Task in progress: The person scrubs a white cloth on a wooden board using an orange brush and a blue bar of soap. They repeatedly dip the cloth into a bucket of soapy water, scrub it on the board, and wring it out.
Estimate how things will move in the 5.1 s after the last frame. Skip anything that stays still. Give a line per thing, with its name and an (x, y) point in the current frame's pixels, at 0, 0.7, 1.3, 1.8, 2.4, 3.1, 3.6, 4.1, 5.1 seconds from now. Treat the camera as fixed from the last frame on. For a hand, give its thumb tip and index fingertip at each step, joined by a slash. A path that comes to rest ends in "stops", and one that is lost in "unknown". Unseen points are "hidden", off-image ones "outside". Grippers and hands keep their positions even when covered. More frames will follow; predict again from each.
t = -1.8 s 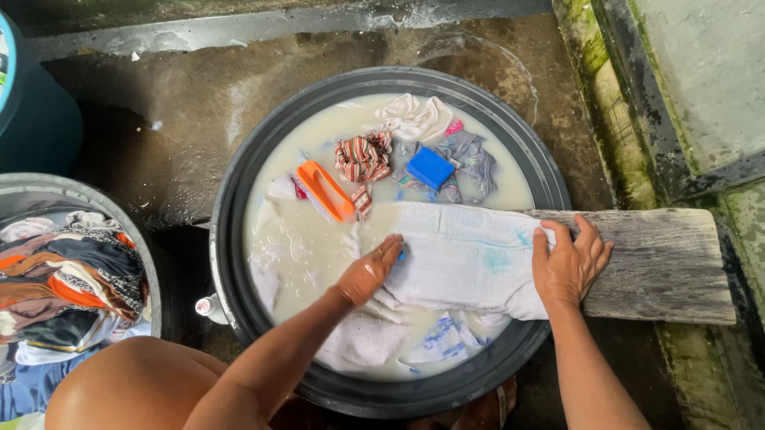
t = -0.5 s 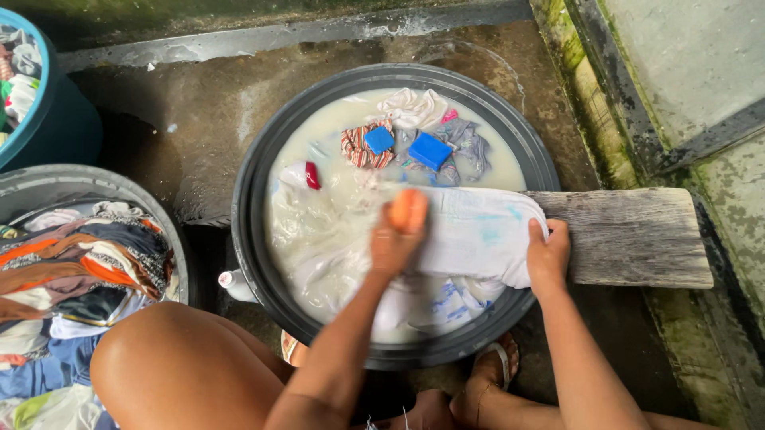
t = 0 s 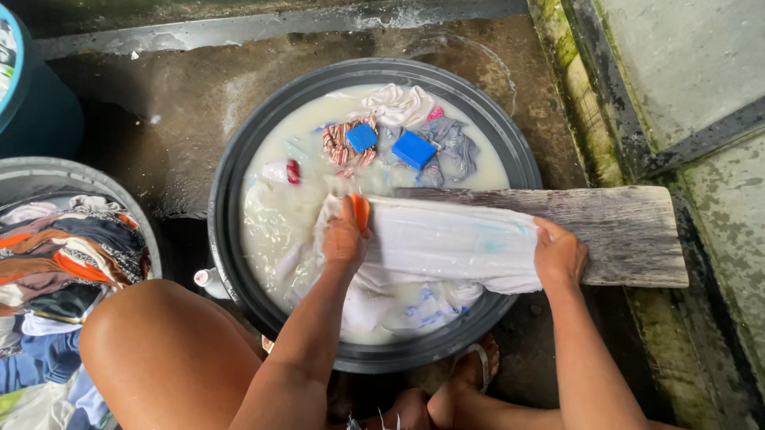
white cloth: (442, 242) (445, 245) (441, 240) (438, 246) (440, 244) (405, 255) (388, 232) (401, 222) (403, 219)
orange scrub brush: (357, 215) (355, 205) (351, 199) (366, 218) (371, 207) (226, 181) (100, 117) (292, 198) (484, 225)
left hand: (371, 222)/(357, 198) (370, 215)/(351, 184) (364, 213)/(348, 185) (368, 231)/(352, 195) (373, 209)/(366, 186) (242, 166)/(220, 127) (110, 104)/(70, 39) (305, 212)/(273, 182) (489, 250)/(477, 204)
right hand: (541, 234)/(539, 222) (533, 235)/(539, 231) (531, 233)/(540, 230) (530, 237)/(538, 234) (534, 242)/(545, 237) (533, 176)/(537, 160) (614, 152)/(651, 124) (479, 215)/(541, 192) (514, 216)/(525, 209)

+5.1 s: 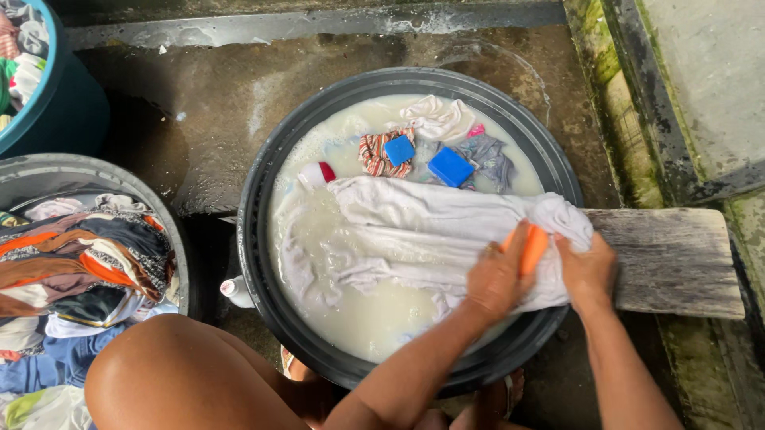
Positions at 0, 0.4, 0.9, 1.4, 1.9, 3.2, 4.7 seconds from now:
white cloth: (436, 235) (444, 239) (448, 239) (435, 242) (443, 244) (454, 241) (447, 242)
orange scrub brush: (526, 250) (325, 216) (316, 219) stops
small blue soap bar: (399, 150) (399, 150) (398, 139) (480, 267) hidden (424, 230) (496, 265)
left hand: (528, 275)/(519, 226) (332, 230)/(319, 196) (399, 151)/(405, 141) (523, 261)/(519, 233) (541, 266)/(527, 235) (442, 239)/(439, 216) (491, 275)/(501, 257)

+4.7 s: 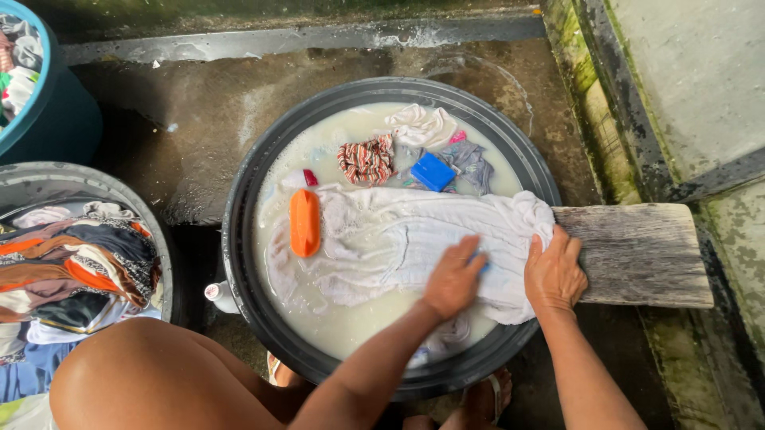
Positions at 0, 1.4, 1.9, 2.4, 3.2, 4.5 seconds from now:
white cloth: (430, 242) (438, 250) (437, 252) (427, 245) (438, 250) (448, 253)
orange scrub brush: (305, 223) (305, 223) (305, 223) (305, 223) (305, 223) (381, 227)
small blue soap bar: (477, 263) (379, 226) (442, 222) (474, 244) (381, 157) (381, 157)
left hand: (474, 274)/(483, 256) (397, 248)/(391, 231) (451, 242)/(450, 218) (483, 274)/(489, 246) (347, 166)/(334, 148) (384, 230)/(371, 208)
right hand: (533, 238)/(556, 226) (538, 241)/(542, 226) (539, 238)/(547, 222) (536, 239)/(547, 222) (539, 240)/(550, 222) (557, 241)/(579, 241)

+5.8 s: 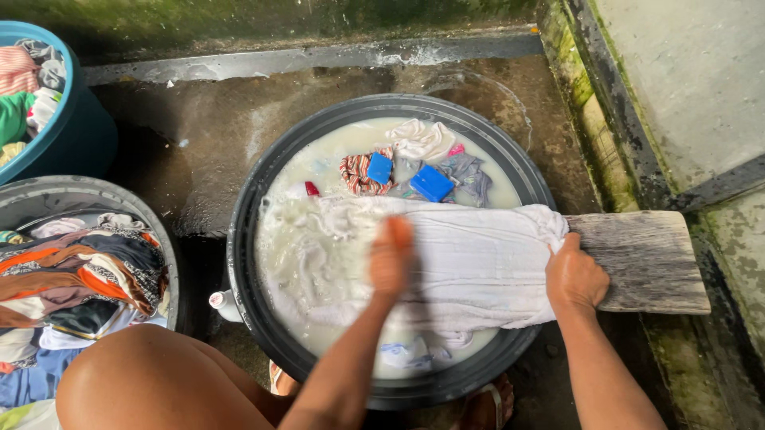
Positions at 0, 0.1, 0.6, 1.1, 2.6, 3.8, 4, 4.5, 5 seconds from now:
white cloth: (442, 263) (433, 259) (440, 266) (436, 257) (430, 238) (445, 240) (448, 239) (446, 241) (442, 242)
orange scrub brush: (398, 240) (494, 232) (337, 244) (256, 210) (514, 253) (300, 187) (291, 198) stops
small blue soap bar: (379, 168) (379, 168) (379, 168) (379, 168) (379, 168) (379, 168) (383, 160) (317, 227) (308, 270)
left hand: (409, 245)/(385, 218) (501, 243)/(484, 207) (348, 261)/(332, 224) (268, 196)/(264, 177) (512, 276)/(495, 231) (315, 198)/(302, 166) (374, 161)/(374, 143) (322, 224)/(324, 209) (320, 264)/(324, 258)
right hand: (548, 246)/(571, 246) (551, 248)/(573, 247) (539, 251)/(563, 255) (579, 215)/(556, 210) (548, 238)/(547, 236) (562, 247)/(582, 254) (559, 246)/(580, 254) (558, 244)/(579, 251) (555, 243)/(576, 246)

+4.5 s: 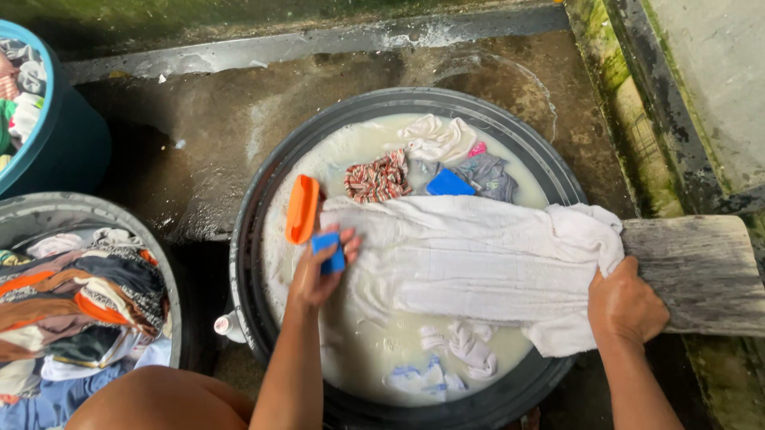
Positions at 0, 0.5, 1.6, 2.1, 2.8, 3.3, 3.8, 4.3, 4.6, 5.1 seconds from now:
white cloth: (469, 260) (463, 259) (460, 260) (472, 264) (458, 262) (461, 262) (458, 264) (457, 260) (452, 256) (443, 251)
small blue soap bar: (327, 252) (320, 293) (543, 247) (446, 240) (525, 287) (365, 274) (309, 223) (293, 263) (350, 305) (484, 270)
left hand: (333, 248)/(335, 229) (333, 286)/(337, 278) (572, 275)/(559, 238) (461, 247)/(434, 224) (549, 312)/(534, 277) (374, 283)/(372, 266) (315, 237)/(318, 233) (308, 254)/(307, 248) (354, 286)/(361, 282) (499, 280)/(499, 252)
right hand: (596, 269)/(621, 278) (595, 269)/(619, 273) (594, 278)/(618, 277) (599, 276)/(615, 278) (586, 282)/(610, 281) (543, 301)/(564, 301) (598, 243)/(580, 232) (575, 250)/(616, 229) (517, 289)/(544, 283) (580, 270)/(603, 248)

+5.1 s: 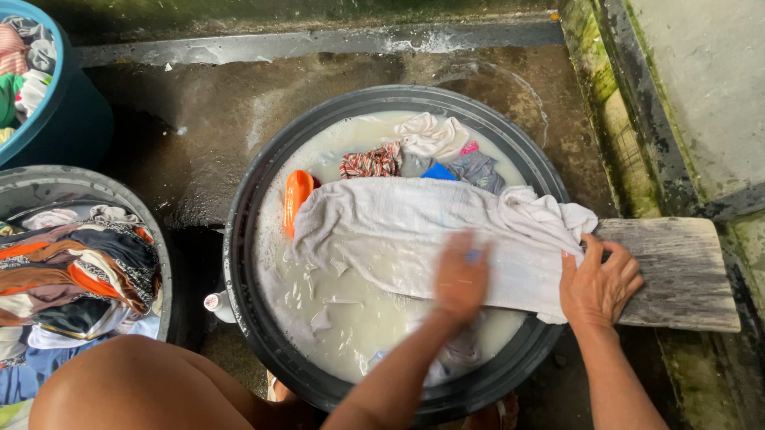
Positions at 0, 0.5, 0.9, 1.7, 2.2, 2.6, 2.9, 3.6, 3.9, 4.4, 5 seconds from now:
white cloth: (436, 239) (443, 239) (451, 238) (445, 238) (452, 235) stops
small blue soap bar: (473, 254) (549, 267) (426, 247) (373, 231) (378, 170) stops
white bleach bottle: (220, 306) (220, 306) (220, 306) (220, 306) (220, 306) (222, 302) (221, 302) (327, 288) (393, 248) (434, 220) (414, 268)
left hand: (487, 265)/(489, 238) (559, 288)/(548, 253) (453, 256)/(433, 233) (377, 234)/(372, 235) (306, 219)/(300, 206) (235, 287)/(219, 284) (233, 278)/(230, 280) (411, 269)/(400, 257) (480, 257)/(470, 247) (518, 233)/(513, 213) (468, 238)/(457, 225)
right hand: (564, 257)/(586, 236) (567, 253)/(576, 224) (564, 250)/(573, 224) (562, 252)/(570, 226) (560, 249)/(569, 224) (564, 246)/(575, 230) (566, 249)/(576, 225) (567, 243)/(578, 219) stops

